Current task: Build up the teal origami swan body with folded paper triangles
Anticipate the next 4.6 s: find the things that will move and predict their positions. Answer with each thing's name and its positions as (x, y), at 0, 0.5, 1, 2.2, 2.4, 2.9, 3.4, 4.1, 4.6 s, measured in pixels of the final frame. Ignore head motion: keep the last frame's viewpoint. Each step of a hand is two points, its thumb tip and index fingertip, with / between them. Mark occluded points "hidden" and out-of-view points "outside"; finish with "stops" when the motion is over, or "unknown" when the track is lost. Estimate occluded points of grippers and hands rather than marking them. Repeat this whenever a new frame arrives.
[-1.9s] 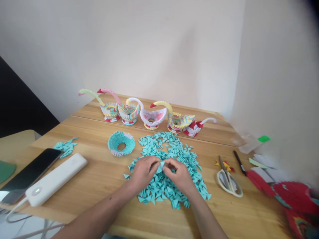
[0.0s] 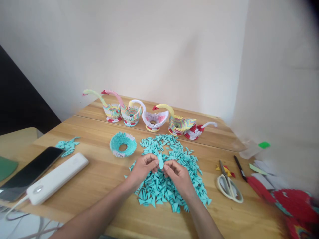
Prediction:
folded teal paper triangle: (161, 161) (162, 161) (164, 161) (165, 168) (164, 168) (163, 167) (165, 164) (164, 166) (164, 171)
left hand: (161, 160)/(157, 164) (162, 162)/(159, 167) (164, 166)/(160, 168) (165, 168)/(162, 167) (164, 166)/(162, 166) (164, 164)/(161, 166) (162, 167)/(166, 171) (162, 166)/(160, 170) (164, 167)/(160, 174)

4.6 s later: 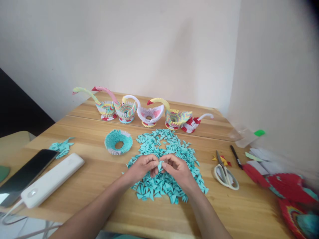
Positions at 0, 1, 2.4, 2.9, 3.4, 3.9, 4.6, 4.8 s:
folded teal paper triangle: (160, 165) (160, 163) (159, 162) (160, 160) (160, 162) (158, 156) (159, 158) (160, 160)
left hand: (160, 161)/(157, 168) (161, 163)/(159, 161) (159, 159)/(157, 160) (160, 164)/(161, 158) (156, 164)/(165, 157) (154, 161)/(159, 152) (156, 161)/(160, 154) (159, 163)/(163, 155)

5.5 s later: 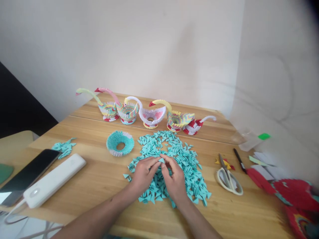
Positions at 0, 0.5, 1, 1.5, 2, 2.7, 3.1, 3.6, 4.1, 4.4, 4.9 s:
left hand: (160, 162)/(165, 163) (160, 161)/(159, 166) (161, 162)/(160, 165) (162, 163)/(160, 164) (159, 159)/(158, 164) (160, 165)/(161, 165) (162, 166)/(161, 166) (160, 163)/(160, 162) stops
right hand: (163, 164)/(160, 155) (163, 161)/(161, 162) (163, 160)/(162, 162) (164, 160)/(163, 161) (163, 163)/(159, 161) (163, 164)/(163, 163) (163, 165)/(163, 164) (164, 163)/(164, 163) (164, 164)/(162, 164) (166, 164)/(161, 164) (166, 164)/(163, 165)

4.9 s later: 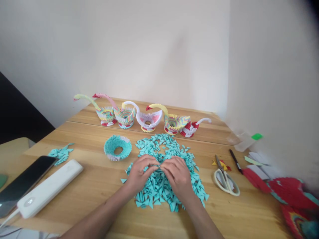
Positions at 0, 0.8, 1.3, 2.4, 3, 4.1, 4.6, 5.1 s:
teal origami swan body: (118, 148) (118, 148) (118, 148) (140, 145) (146, 155) (148, 156) stops
folded teal paper triangle: (159, 166) (159, 165) (140, 150) (163, 150) (159, 156) stops
left hand: (158, 166)/(159, 167) (159, 165)/(159, 167) (108, 163)/(102, 150) (142, 160)/(133, 133) (146, 170)/(142, 144) stops
right hand: (163, 167)/(160, 168) (161, 166)/(160, 168) (139, 146)/(142, 147) (164, 146)/(165, 145) (162, 155)/(160, 156) (162, 154)/(161, 156) stops

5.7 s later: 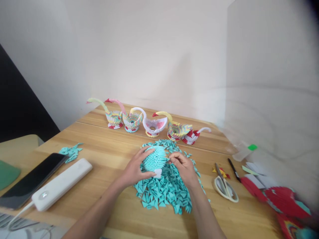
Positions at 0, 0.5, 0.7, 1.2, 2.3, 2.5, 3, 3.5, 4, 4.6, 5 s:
right hand: (171, 157)/(169, 160) (170, 158)/(168, 161) (169, 157)/(168, 159) (168, 157)/(165, 160) (168, 157)/(169, 162) (168, 157)/(169, 162) (167, 158)/(168, 163) (165, 157)/(166, 163) (164, 157)/(164, 162) (163, 158)/(162, 160) (165, 156)/(162, 158)

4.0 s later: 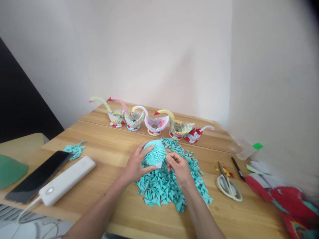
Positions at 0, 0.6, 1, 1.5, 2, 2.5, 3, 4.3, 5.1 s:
teal origami swan body: (155, 154) (156, 154) (156, 154) (156, 154) (154, 153) (156, 155) (155, 153) (160, 150) (166, 152)
left hand: (155, 167)/(153, 146) (157, 167)/(153, 146) (157, 166)/(152, 146) (157, 165)/(153, 147) (158, 164)/(145, 143) (156, 166)/(149, 143) (157, 164)/(147, 143) (146, 152)/(148, 149) (145, 150)/(151, 146)
right hand: (166, 155)/(167, 160) (165, 156)/(164, 158) (167, 154)/(164, 156) (165, 154)/(165, 160) (160, 159)/(160, 154) (159, 164)/(158, 161) (160, 161)/(159, 159) (165, 160)/(161, 152) (182, 155)/(175, 147)

